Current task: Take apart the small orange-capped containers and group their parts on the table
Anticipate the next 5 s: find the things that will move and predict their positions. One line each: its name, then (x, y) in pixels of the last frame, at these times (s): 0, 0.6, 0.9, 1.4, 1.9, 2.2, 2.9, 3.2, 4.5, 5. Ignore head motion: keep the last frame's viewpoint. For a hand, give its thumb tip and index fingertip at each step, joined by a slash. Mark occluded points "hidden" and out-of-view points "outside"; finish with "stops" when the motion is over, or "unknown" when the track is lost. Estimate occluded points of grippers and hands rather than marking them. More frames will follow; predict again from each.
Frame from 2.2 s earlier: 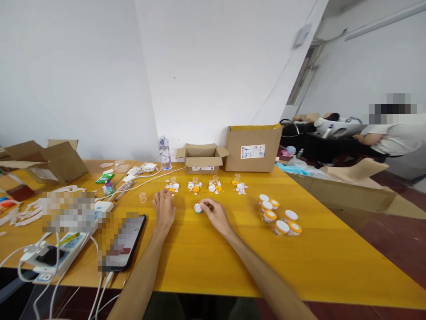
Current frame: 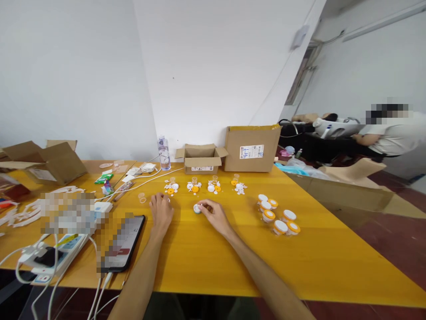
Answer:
white round plastic insert: (197, 208) (198, 207) (198, 207) (198, 207) (199, 204) (207, 204) hidden hidden hidden hidden
left hand: (164, 205)/(170, 201) (192, 206)/(199, 205) (197, 205)/(200, 200) (182, 200)/(184, 199) (191, 211)/(197, 204) (197, 214)/(201, 210) (197, 213)/(200, 212) (198, 214)/(201, 214) (192, 206)/(191, 210) (190, 207)/(192, 210)
right hand: (197, 205)/(195, 208) (197, 208)/(191, 210) (202, 204)/(196, 205) (196, 212)/(192, 205) (199, 207)/(197, 206) (206, 207)/(205, 208) (201, 210)/(196, 211) (202, 210)/(198, 214) (206, 207)/(203, 211) (197, 215)/(197, 214)

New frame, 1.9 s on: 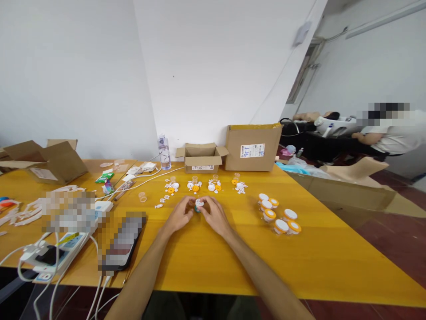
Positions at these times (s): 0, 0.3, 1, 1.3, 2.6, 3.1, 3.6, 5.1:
teal round cap: (198, 210) (198, 208) (198, 210) (199, 211) (199, 211) (199, 211) (214, 198) (168, 198)
white round plastic insert: (199, 204) (207, 204) hidden hidden hidden hidden (155, 200) (155, 200)
left hand: (192, 211)/(197, 203) (198, 213)/(201, 209) (197, 212)/(200, 211) (198, 213)/(201, 213) (193, 205)/(192, 209) (190, 206)/(192, 209) (200, 214)/(201, 213) (210, 228)/(219, 222)
right hand: (199, 206)/(197, 205) (207, 206)/(205, 207) (201, 210)/(197, 211) (202, 209)/(198, 213) (206, 207)/(203, 210) (197, 214)/(197, 213) (212, 199)/(209, 198) (161, 213)/(161, 199)

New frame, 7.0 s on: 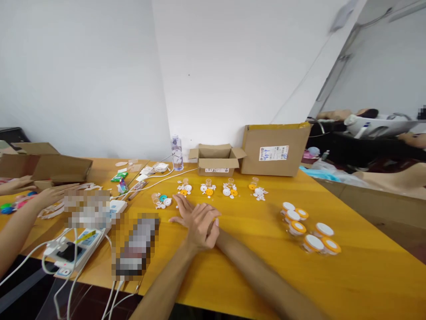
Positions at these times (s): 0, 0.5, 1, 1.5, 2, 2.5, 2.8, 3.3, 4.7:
orange cap with white insert: (298, 228) (298, 228) (290, 228) (284, 228) (233, 218) (231, 221) (233, 217) (227, 220) (222, 213)
clear plastic cup: (294, 232) (294, 232) hidden hidden hidden hidden (228, 221) (221, 221) (216, 215)

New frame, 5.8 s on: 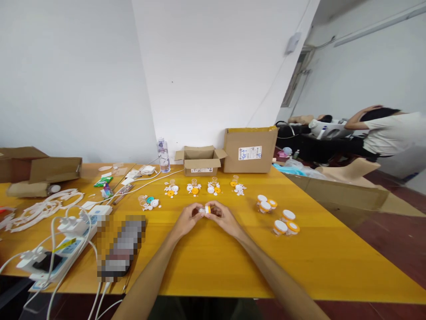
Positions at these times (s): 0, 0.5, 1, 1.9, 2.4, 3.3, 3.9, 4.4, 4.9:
orange-capped container: (262, 199) (262, 199) (262, 199) (262, 199) (262, 199) (269, 206) (275, 212) stops
orange-capped container: (272, 204) (272, 204) (272, 204) (272, 204) (272, 204) (280, 211) (286, 216) stops
orange-capped container: (280, 228) (280, 228) (280, 228) (280, 228) (280, 228) (283, 235) (286, 236) (290, 237) (290, 237)
left hand: (205, 212)/(205, 211) (204, 208)/(204, 213) (205, 209)/(205, 213) (204, 206)/(198, 218) (208, 214)/(207, 212) (208, 215)/(205, 217) (208, 215)/(207, 216) (203, 207)/(202, 204) (203, 205)/(202, 212)
right hand: (204, 214)/(204, 209) (203, 216)/(205, 211) (203, 217)/(206, 213) (202, 218)/(206, 214) (201, 220)/(203, 215) (255, 210)/(256, 207) (239, 214)/(238, 207) (200, 214)/(200, 209) (201, 217)/(201, 211)

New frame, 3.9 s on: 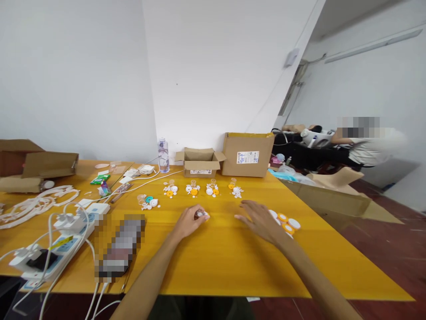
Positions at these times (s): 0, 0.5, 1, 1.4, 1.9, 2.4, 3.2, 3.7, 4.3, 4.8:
clear plastic cup: hidden hidden (200, 212) (200, 213) (200, 213) (201, 212) (189, 206) (203, 205) hidden hidden
left hand: (207, 216)/(206, 217) (203, 208)/(201, 205) (203, 206)/(201, 213) (201, 205)/(199, 217) (201, 205)/(197, 216) (203, 207)/(202, 213) (195, 204)/(193, 204) (198, 209)/(203, 206) (207, 215)/(204, 213) (199, 211)/(201, 209)
right hand: (236, 216)/(236, 209) (199, 215)/(199, 209) (200, 218)/(200, 212) (200, 218)/(202, 215) (201, 218)/(204, 214) (201, 217)/(204, 214) (202, 215)/(207, 211) (199, 219)/(203, 215) (200, 217)/(201, 214) (205, 210)/(198, 203)

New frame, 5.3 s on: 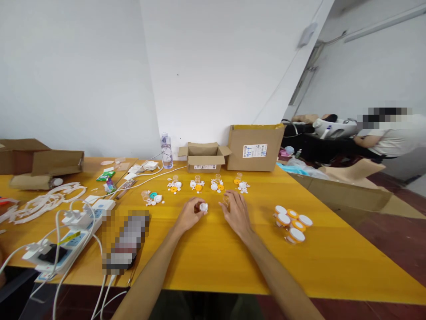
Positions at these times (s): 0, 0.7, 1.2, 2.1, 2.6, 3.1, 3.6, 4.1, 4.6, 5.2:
orange cap with white insert: (202, 207) (204, 211) (203, 209) (211, 208) (209, 209) (210, 208) stops
left hand: (205, 213)/(207, 205) (205, 216)/(210, 210) (207, 216)/(208, 211) (209, 210)/(214, 209) (208, 206)/(206, 208) stops
right hand: (221, 202)/(219, 196) (207, 212)/(206, 212) (207, 210)/(208, 209) (209, 211)/(209, 203) (206, 209)/(207, 213) (207, 209)/(209, 213) (207, 209)/(211, 214) (208, 208)/(209, 210) (211, 205)/(210, 216) (212, 205)/(211, 217)

